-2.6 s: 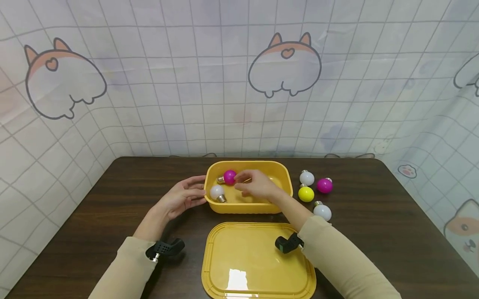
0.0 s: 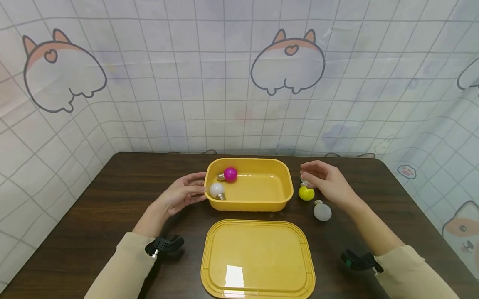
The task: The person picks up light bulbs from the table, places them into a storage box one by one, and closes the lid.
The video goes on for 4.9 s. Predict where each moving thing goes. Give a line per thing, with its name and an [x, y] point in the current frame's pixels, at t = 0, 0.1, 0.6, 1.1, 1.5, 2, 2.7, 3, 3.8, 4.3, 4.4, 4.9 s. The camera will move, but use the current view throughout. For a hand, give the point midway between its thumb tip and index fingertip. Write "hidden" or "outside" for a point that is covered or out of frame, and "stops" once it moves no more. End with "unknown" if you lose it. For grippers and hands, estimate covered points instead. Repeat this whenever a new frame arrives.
magenta light bulb: [325, 185] [325, 185] [325, 185] [325, 185] [325, 185] [325, 185] [324, 185] [322, 184] [326, 183] [325, 178] [323, 176] [314, 174]
right hand: [298, 171] [300, 171] [310, 172] [316, 174] [323, 175] [328, 176] [320, 176] [319, 177] [323, 176] [321, 173] [320, 171] [311, 168]

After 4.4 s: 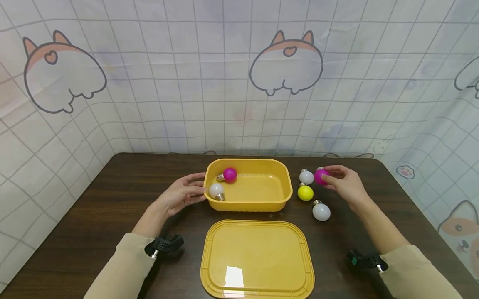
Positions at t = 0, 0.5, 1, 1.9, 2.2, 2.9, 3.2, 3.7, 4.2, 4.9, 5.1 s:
magenta light bulb: [322, 176] [313, 173] [305, 171] [291, 168] [285, 168] [275, 170] [271, 171] [264, 173] [259, 175] [251, 178] [248, 179]
right hand: [319, 171] [310, 168] [302, 167] [290, 164] [284, 165] [274, 167] [270, 168] [263, 169] [258, 172] [249, 175] [248, 176]

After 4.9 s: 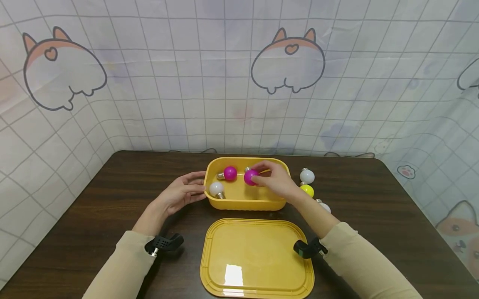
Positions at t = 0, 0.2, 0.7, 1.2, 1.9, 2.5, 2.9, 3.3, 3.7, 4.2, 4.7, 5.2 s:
magenta light bulb: [251, 177] [248, 178] [243, 180] [238, 182] [232, 184] stops
right hand: [250, 174] [248, 175] [242, 176] [237, 178] [232, 181] [230, 184] [233, 184] [239, 181] [246, 178] [260, 170] [280, 166] [302, 166]

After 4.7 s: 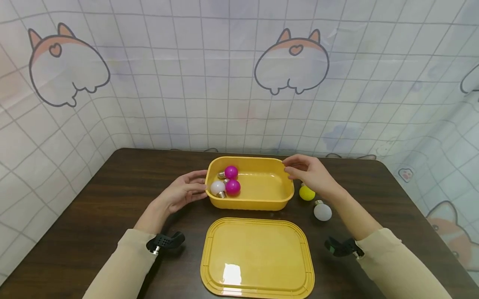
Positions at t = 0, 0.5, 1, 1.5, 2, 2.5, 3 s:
right hand: [282, 166] [303, 167] [311, 168] [311, 170] [305, 170] stops

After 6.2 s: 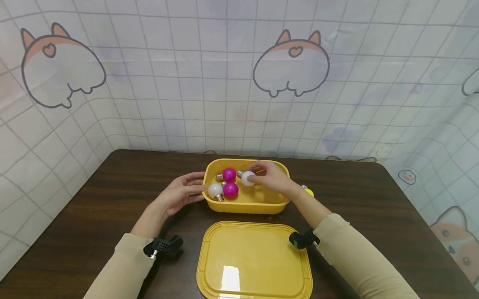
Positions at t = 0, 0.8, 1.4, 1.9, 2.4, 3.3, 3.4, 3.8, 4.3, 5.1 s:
right hand: [246, 174] [243, 179] [243, 181] [249, 174] [272, 159] [310, 171] [313, 174] [320, 185] [315, 192] [317, 206]

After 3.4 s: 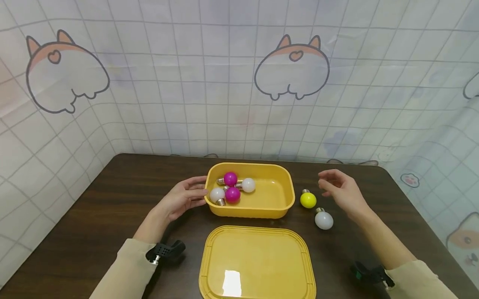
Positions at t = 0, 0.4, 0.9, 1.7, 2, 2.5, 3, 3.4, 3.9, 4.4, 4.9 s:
white light bulb: [323, 220] [323, 220] [323, 220] [324, 218] [324, 216] [328, 215] [331, 206] [327, 197] [323, 191] [310, 185] [289, 178]
right hand: [315, 177] [322, 187] [317, 195] [319, 209] [319, 210] [323, 208] [325, 197] [323, 189] [320, 183] [306, 177] [286, 172]

